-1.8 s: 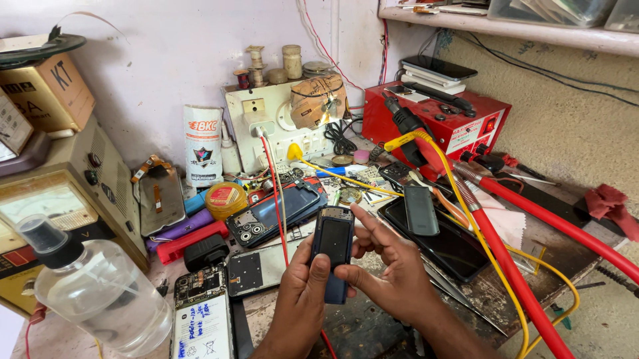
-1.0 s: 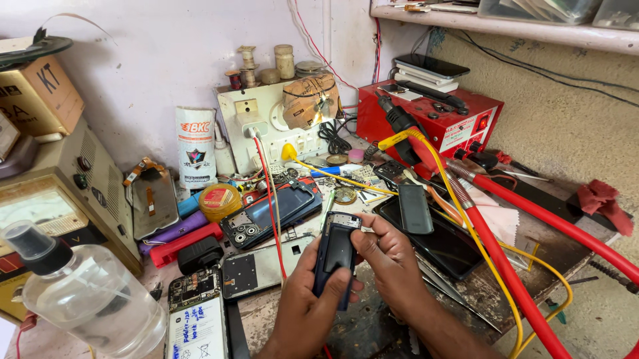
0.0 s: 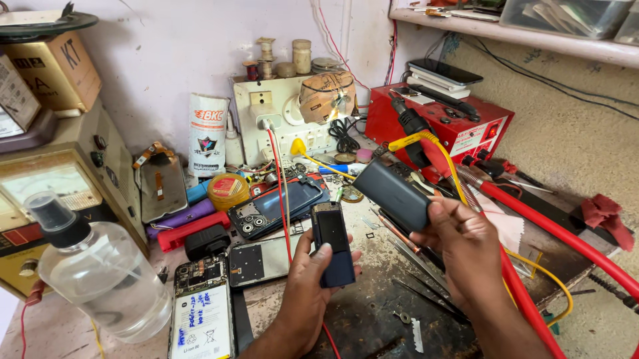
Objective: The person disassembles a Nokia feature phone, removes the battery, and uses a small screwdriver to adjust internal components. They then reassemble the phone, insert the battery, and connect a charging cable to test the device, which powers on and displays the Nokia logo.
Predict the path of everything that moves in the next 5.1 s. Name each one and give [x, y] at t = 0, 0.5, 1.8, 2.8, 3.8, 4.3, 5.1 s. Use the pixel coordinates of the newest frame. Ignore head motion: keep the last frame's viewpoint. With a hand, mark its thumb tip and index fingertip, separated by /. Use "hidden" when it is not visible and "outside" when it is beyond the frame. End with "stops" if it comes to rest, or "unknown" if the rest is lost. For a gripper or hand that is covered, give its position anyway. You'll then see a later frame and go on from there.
dark Nokia feature phone: [332, 244] [338, 245] [338, 268] [360, 263] [376, 257] [366, 250] [377, 249]
dark grey phone back cover: [393, 196] [385, 261] [367, 274] [363, 258] [378, 254] [369, 248] [381, 247]
left hand: [324, 245]/[331, 230] [314, 240]/[337, 221] [299, 234]/[352, 241] [363, 280]/[365, 249] [358, 268]/[362, 247] [353, 251]/[356, 227] [363, 269]/[361, 243]
right hand: [434, 205]/[425, 202] [412, 220]/[397, 228] [386, 239]/[374, 239] [395, 238]/[380, 223] [408, 269]/[401, 242] [388, 262]/[378, 249] [425, 240]/[408, 227]

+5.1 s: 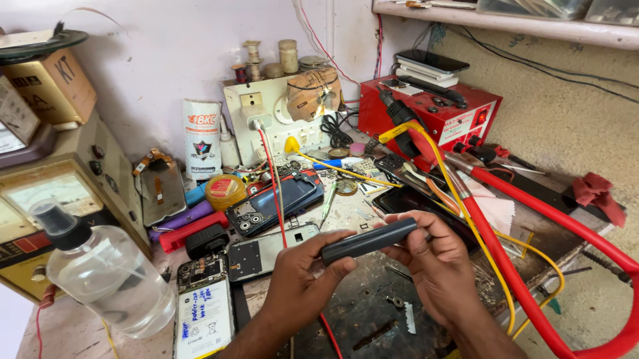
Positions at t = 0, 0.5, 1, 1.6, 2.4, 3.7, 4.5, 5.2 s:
dark Nokia feature phone: [369, 241] [369, 252] [359, 249] [353, 256] [355, 242] [317, 229] [348, 236] [238, 192]
dark grey phone back cover: [369, 238] [369, 249] [359, 246] [357, 243] [355, 239] [317, 227] [350, 238] [241, 194]
red charging cable: [283, 234] [283, 234] [283, 234] [283, 234] [283, 234] [283, 234] [267, 290] [376, 287]
left hand: [355, 262]/[353, 236] [352, 264]/[359, 244] [363, 274]/[352, 236] [358, 256]/[360, 241] [353, 260]/[343, 217] [316, 236]/[303, 221] [341, 258]/[321, 241] [232, 209]/[205, 205]
right hand: [416, 229]/[400, 218] [387, 258]/[381, 240] [373, 261]/[369, 234] [362, 260]/[361, 241] [372, 243]/[361, 226] [393, 266]/[408, 258] [358, 295]/[355, 284] [446, 246]/[436, 237]

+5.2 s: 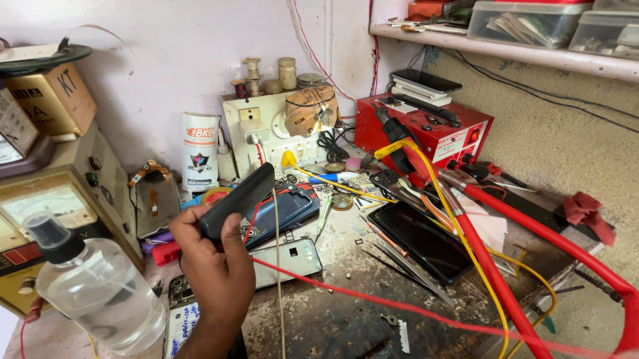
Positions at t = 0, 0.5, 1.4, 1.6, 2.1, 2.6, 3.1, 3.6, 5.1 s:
dark Nokia feature phone: [238, 202] [282, 216] [312, 250] [317, 251] [321, 252] [314, 251] [318, 250] [318, 251] [316, 276]
dark grey phone back cover: [240, 204] [284, 218] hidden hidden hidden hidden hidden hidden hidden
red charging cable: [369, 297] [400, 341] [472, 316] [471, 325] [467, 321] [464, 320] [467, 327] [466, 324] outside
left hand: [231, 219]/[205, 215] [283, 233]/[262, 228] [315, 244]/[303, 233] [310, 240]/[277, 226] [315, 246]/[292, 232] [322, 253]/[284, 227] [326, 258]/[283, 224] [336, 267]/[286, 223] [298, 257]/[293, 232]
right hand: [436, 257]/[427, 248] [517, 169]/[501, 157] [361, 262]/[351, 237] [363, 278]/[359, 260] [361, 286]/[359, 269] [352, 294]/[353, 280] [361, 286]/[352, 285] [352, 288]/[349, 297] [384, 277]/[385, 268]

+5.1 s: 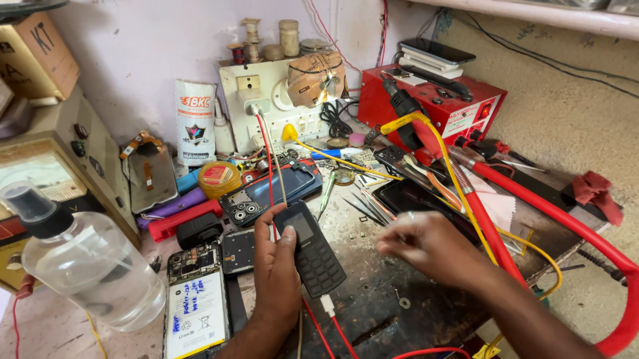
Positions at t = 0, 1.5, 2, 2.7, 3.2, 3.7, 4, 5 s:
dark Nokia feature phone: [310, 249] [313, 254] [312, 253] [313, 253] [318, 254] [323, 246] [321, 240] [328, 235]
red charging cable: [341, 336] [343, 336] [342, 337] [343, 337] [344, 341] [343, 334] [342, 329] [343, 319]
tiny metal phone component: [381, 239] [383, 221] [386, 224] [382, 219] hidden hidden hidden hidden
left hand: [291, 230]/[287, 204] [293, 234]/[292, 211] [291, 232]/[290, 208] [293, 232]/[293, 210] [302, 234]/[298, 207] [327, 249]/[294, 207] [323, 244]/[288, 199] [331, 247]/[305, 209]
right hand: [380, 252]/[382, 243] [400, 219]/[390, 214] [399, 229]/[386, 218] [389, 221]/[380, 215] [407, 260]/[407, 249] [414, 268]/[410, 255] [414, 275]/[409, 261] [389, 242]/[383, 249]

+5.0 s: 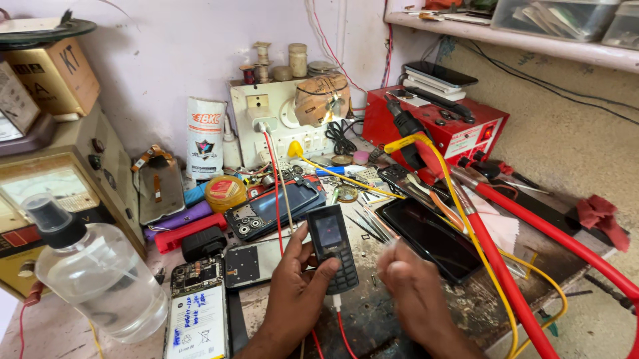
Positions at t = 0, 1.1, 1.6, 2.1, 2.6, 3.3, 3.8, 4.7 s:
dark Nokia feature phone: [332, 249] [334, 255] [334, 256] [336, 255] [336, 256] [336, 256] [331, 261] [324, 262]
red charging cable: [344, 334] [342, 340] [342, 343] [343, 345] [343, 344] [342, 344] [339, 344] [335, 348]
left hand: [335, 261]/[310, 222] [340, 268]/[313, 223] [342, 269]/[316, 225] [341, 268]/[317, 226] [342, 268]/[317, 226] [346, 276]/[337, 243] [342, 276]/[332, 241] [335, 275]/[328, 243]
right hand: [392, 258]/[386, 265] [358, 289]/[378, 307] [358, 288]/[375, 307] [358, 288]/[372, 306] [362, 284]/[376, 303] [359, 297]/[353, 265] [356, 304]/[355, 267] [355, 305]/[350, 271]

